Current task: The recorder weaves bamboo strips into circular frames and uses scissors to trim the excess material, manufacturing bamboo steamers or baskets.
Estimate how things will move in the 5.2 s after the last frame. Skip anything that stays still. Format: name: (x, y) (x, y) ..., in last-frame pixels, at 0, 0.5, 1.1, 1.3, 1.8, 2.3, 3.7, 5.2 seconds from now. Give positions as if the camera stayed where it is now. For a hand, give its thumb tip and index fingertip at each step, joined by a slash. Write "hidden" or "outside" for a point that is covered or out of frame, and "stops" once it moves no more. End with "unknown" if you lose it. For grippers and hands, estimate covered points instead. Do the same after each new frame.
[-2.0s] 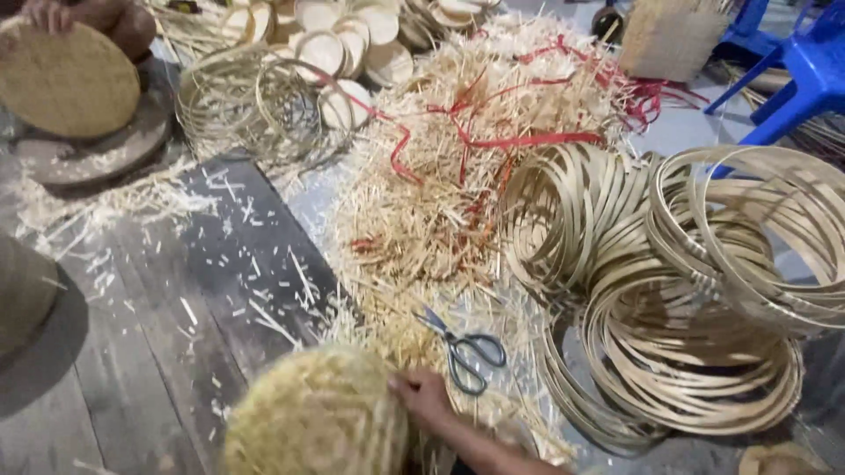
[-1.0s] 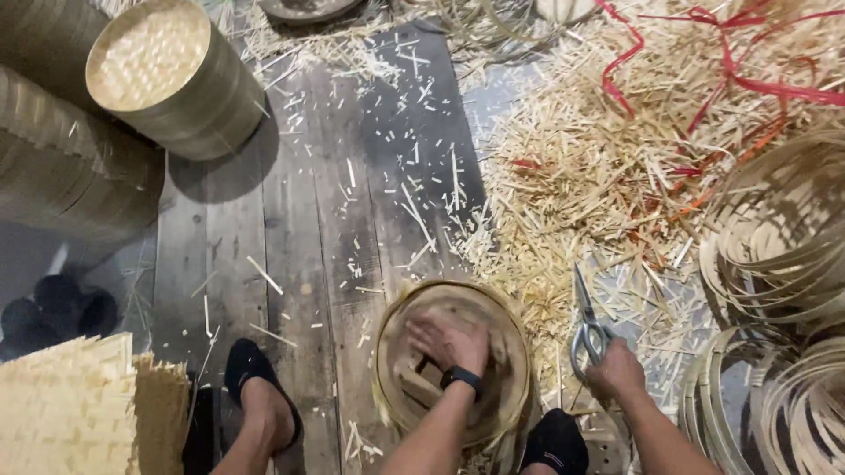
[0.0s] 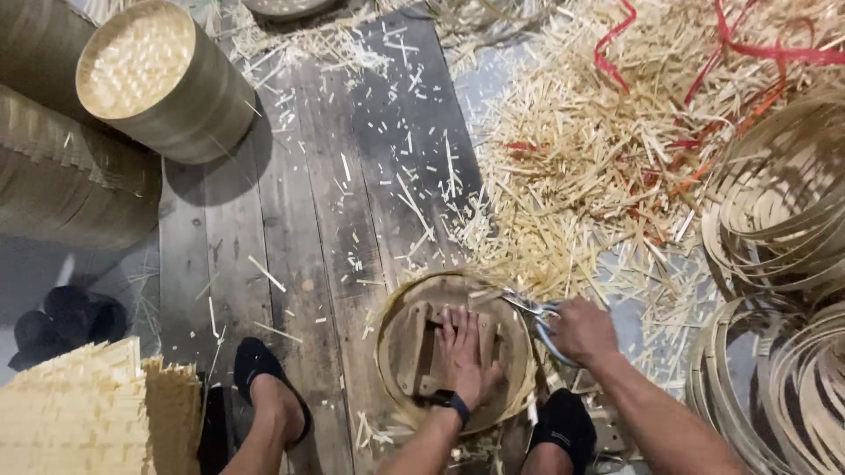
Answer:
metal scissors: (539, 317) (548, 319) (519, 309) (539, 316) (531, 313) (515, 311) (515, 316) (530, 323)
round wooden mold with handle: (454, 350) (448, 355) (446, 351) (445, 353) (450, 362) (450, 364) (447, 360) (436, 360)
round woven bamboo tray: (454, 350) (448, 355) (446, 351) (445, 353) (450, 362) (450, 364) (447, 360) (436, 360)
left hand: (496, 365)/(471, 310) (471, 395)/(484, 338) (500, 366)/(455, 325) (488, 392)/(456, 333) (473, 410)/(466, 347) (458, 414)/(471, 362) (467, 414)/(486, 347) (467, 414)/(457, 353)
right hand: (541, 331)/(566, 326) (555, 328)/(567, 317) (524, 322)/(545, 302) (546, 321)/(565, 322) (538, 321)/(553, 309) (523, 325)/(543, 300) (532, 322)/(540, 306) (545, 328)/(553, 325)

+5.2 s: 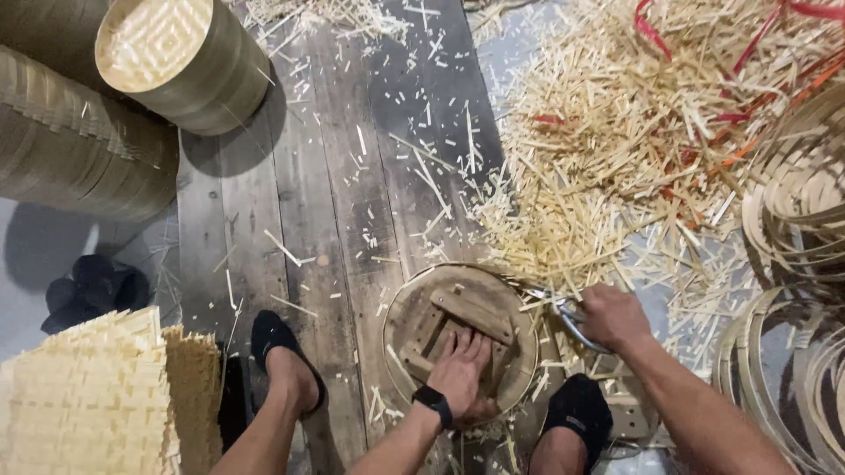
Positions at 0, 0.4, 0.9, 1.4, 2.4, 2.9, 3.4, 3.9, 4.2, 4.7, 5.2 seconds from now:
metal scissors: (561, 309) (556, 306) (559, 323) (555, 307) (642, 284) (642, 284) (642, 284) (642, 284) (634, 280) (621, 340) (615, 332)
round wooden mold with handle: (461, 343) (464, 348) (464, 346) (468, 352) (475, 360) (479, 359) (465, 360) (469, 336) (467, 334) (470, 329) (487, 322)
round woven bamboo tray: (461, 343) (463, 348) (463, 346) (467, 352) (477, 358) (483, 356) (465, 359) (468, 337) (466, 336) (469, 331) (488, 324)
left hand: (491, 399)/(483, 337) (466, 384)/(486, 352) (474, 412)/(487, 352) (466, 398)/(491, 369) (494, 289)/(490, 282) (511, 281)/(500, 278) (399, 321)/(396, 318) (408, 367)/(412, 381) (443, 415)/(448, 410) (478, 407)/(481, 400) (503, 401)/(504, 405)
right hand: (577, 315)/(586, 312) (572, 313)/(580, 305) (568, 327)/(581, 313) (573, 312)/(580, 301) (609, 315)/(613, 317) (544, 353)/(551, 358) (536, 391)/(551, 396) (553, 330)/(551, 332) (610, 307)/(629, 290) (617, 362)/(628, 347) (607, 350)/(615, 336)

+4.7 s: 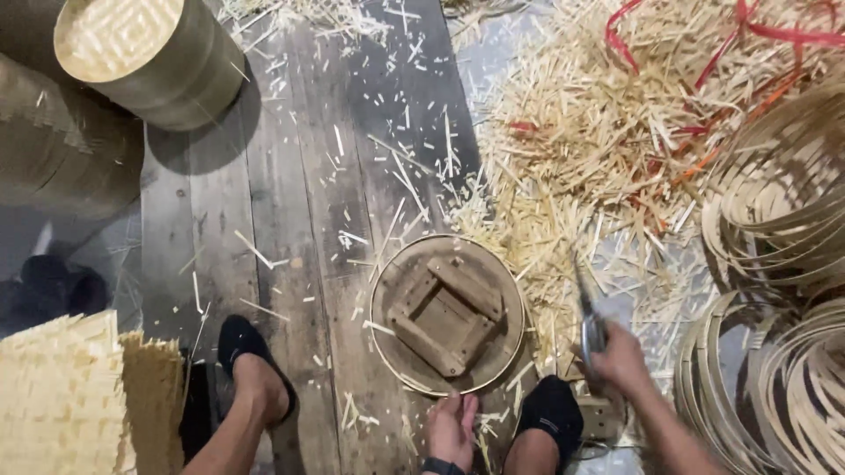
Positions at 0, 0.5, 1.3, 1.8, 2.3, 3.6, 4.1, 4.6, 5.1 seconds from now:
metal scissors: (589, 323) (583, 315) (586, 289) stops
round wooden mold with handle: (446, 314) (464, 307) (457, 304) (443, 289) (543, 296) (439, 313) (435, 311) (435, 311) hidden
round woven bamboo tray: (446, 314) (465, 308) (458, 305) (437, 290) (426, 334) (300, 70) stops
square woven bamboo mat: hidden hidden hidden hidden hidden hidden outside (295, 263) (432, 321)
square woven bamboo mat: hidden hidden hidden hidden hidden hidden outside (326, 197) (326, 197)
left hand: (453, 389)/(456, 383) (477, 383)/(477, 387) (484, 374)/(488, 370) (417, 354)/(393, 353) (420, 399)/(426, 393) unknown
right hand: (585, 344)/(595, 330) (577, 332)/(584, 319) (531, 298)/(533, 305) (425, 316)/(438, 281) (576, 322)/(555, 291) (496, 361)/(490, 353) (519, 341)/(510, 345) (543, 314)/(523, 318) (510, 323)/(517, 313)

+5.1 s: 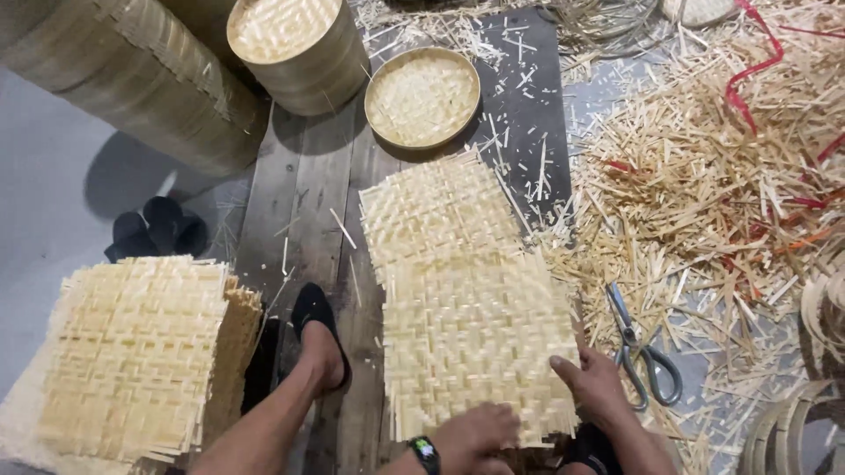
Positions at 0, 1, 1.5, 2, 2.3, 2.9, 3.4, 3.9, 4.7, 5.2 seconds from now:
square woven bamboo mat: (478, 346) (501, 349) (497, 350) (486, 346) (504, 347) (484, 347) (498, 338) (505, 334) stops
square woven bamboo mat: (436, 214) (441, 211) (317, 251) stops
thin bamboo hoop: hidden hidden hidden hidden hidden hidden hidden outside (535, 294) (543, 335)
left hand: (495, 432)/(503, 409) (409, 288)/(409, 264) (388, 291)/(383, 295) (416, 335)/(402, 337) (437, 357)/(431, 361) (411, 341)/(397, 334) (508, 406)/(495, 338) (518, 405)/(504, 340) (407, 278)/(429, 280) (423, 291)/(431, 311)
right hand: (555, 364)/(562, 357) (578, 377)/(581, 361) (573, 374)/(574, 358) (534, 370)/(554, 337) (496, 386)/(493, 347) (488, 378)/(484, 336) (697, 361)/(719, 332) outside (697, 257)/(660, 228) (674, 268)/(644, 263)

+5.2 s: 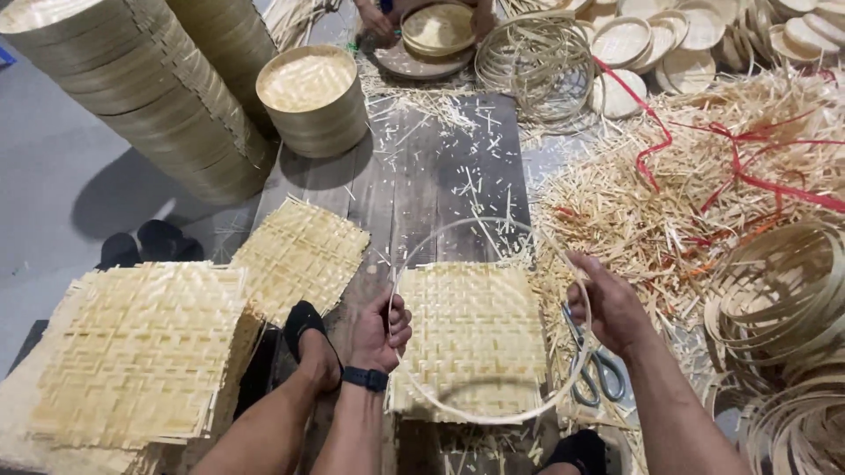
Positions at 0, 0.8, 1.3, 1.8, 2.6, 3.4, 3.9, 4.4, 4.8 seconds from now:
square woven bamboo mat: (467, 339) (467, 339) (467, 339) (467, 339) (467, 339) (460, 325) (455, 335) (450, 341) (443, 335)
thin bamboo hoop: (490, 321) (473, 310) (454, 333) (447, 338) (446, 345) (456, 339) (453, 343) (449, 345) (442, 337)
left hand: (386, 287)/(392, 304) (374, 303)/(381, 313) (381, 330)/(377, 322) (380, 328)/(374, 321) (388, 324)/(381, 319) (451, 263)/(447, 270) (448, 269)/(445, 280) (399, 283)/(392, 292) (369, 289)/(368, 300)
right hand: (585, 262)/(564, 262) (569, 278)/(565, 304) (517, 324)/(523, 316) (514, 328)/(519, 326) (509, 332)/(513, 325) (470, 259)/(469, 251) (497, 271)/(496, 288) (499, 271)/(497, 287) (572, 262)/(576, 272)

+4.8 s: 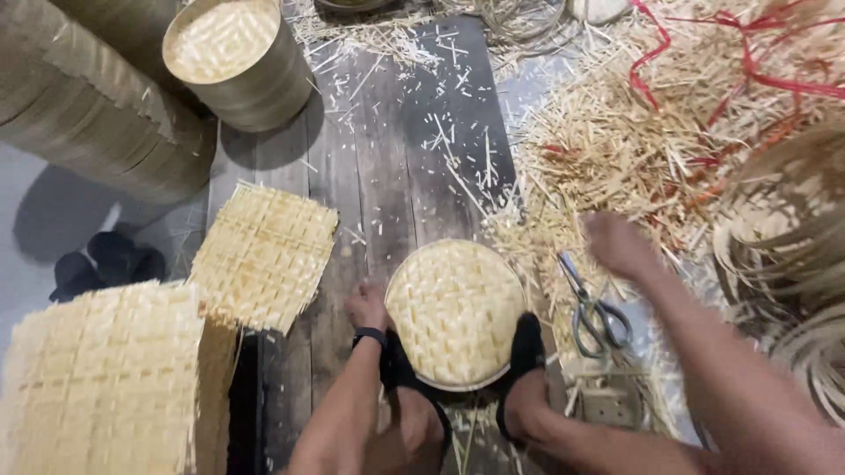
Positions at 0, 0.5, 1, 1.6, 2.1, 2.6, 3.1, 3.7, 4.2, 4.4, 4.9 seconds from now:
metal scissors: (589, 307) (589, 307) (589, 307) (579, 320) (556, 323) (548, 306) (562, 317) (539, 300) (528, 297) (542, 302) (539, 299)
round wooden mold with handle: hidden hidden (478, 323) (477, 334) (475, 322) (476, 325) (469, 341) (457, 340) (465, 343) stops
square woven bamboo mat: (456, 313) (456, 315) (476, 331) (475, 338) (472, 325) (474, 326) (467, 342) (456, 341) (464, 344) stops
thin bamboo hoop: (456, 315) (456, 318) (476, 331) (475, 338) (472, 325) (474, 326) (467, 342) (456, 341) (464, 344) stops
left hand: (368, 279)/(371, 289) (377, 305)/(384, 314) (368, 289)/(387, 284) (510, 298)/(457, 279) (514, 337)/(500, 288) (507, 352)/(506, 300) (480, 378)/(512, 337) (503, 365)/(471, 323) (476, 386)/(482, 342) (467, 396)/(480, 347) (501, 361)/(471, 308)
right hand: (586, 221)/(593, 229) (544, 315)/(546, 310) (594, 286)/(555, 285) (591, 354)/(604, 334) (559, 333)/(583, 316) (548, 313)/(578, 308) (567, 316)/(578, 309) (549, 310)/(570, 303) (552, 309)/(557, 303) (560, 310)/(567, 303) (548, 311)/(566, 298)

